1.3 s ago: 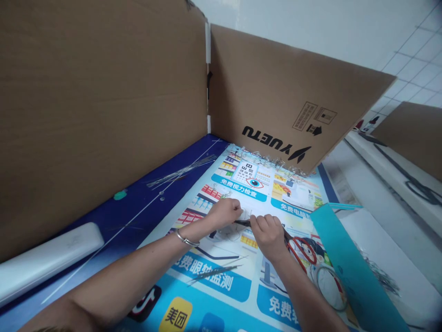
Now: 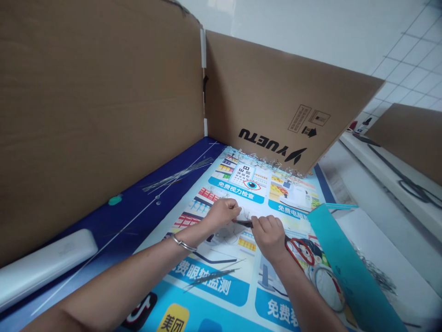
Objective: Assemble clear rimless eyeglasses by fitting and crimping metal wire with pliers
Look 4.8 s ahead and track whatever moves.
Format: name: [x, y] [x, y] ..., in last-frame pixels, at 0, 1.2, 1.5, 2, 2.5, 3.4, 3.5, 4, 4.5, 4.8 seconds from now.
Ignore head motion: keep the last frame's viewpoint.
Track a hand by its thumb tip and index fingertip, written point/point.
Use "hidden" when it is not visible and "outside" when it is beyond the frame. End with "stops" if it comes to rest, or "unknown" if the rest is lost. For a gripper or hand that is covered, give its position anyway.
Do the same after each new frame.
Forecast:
small dark pliers: [249, 223] [247, 224] [246, 224] [248, 229] [249, 233] [250, 225] [250, 224] [251, 220] [248, 213] [246, 214]
clear rimless eyeglasses: [235, 216] [234, 216] [235, 217] [236, 223] [241, 229] [237, 221] [237, 221] [238, 224] [227, 222] [227, 222]
left hand: [241, 208]/[237, 216] [240, 208]/[235, 217] [241, 209]/[239, 215] [242, 218]/[242, 223] [243, 225]/[244, 228] [238, 210]/[236, 212] [238, 211]/[235, 213] [240, 218]/[236, 218] [232, 209]/[233, 211] [225, 210]/[229, 205]
right hand: [255, 225]/[252, 218] [254, 226]/[251, 221] [249, 229]/[252, 229] [246, 237]/[253, 243] [250, 243]/[259, 247] [247, 229]/[251, 232] [248, 227]/[252, 230] [245, 222]/[243, 222] [243, 215]/[243, 220] [242, 216]/[241, 221]

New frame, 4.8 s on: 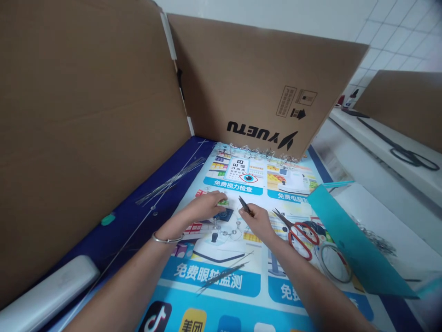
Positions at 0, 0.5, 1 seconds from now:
left hand: [225, 208]/[228, 202] [228, 218]/[228, 214] [230, 215]/[234, 213]

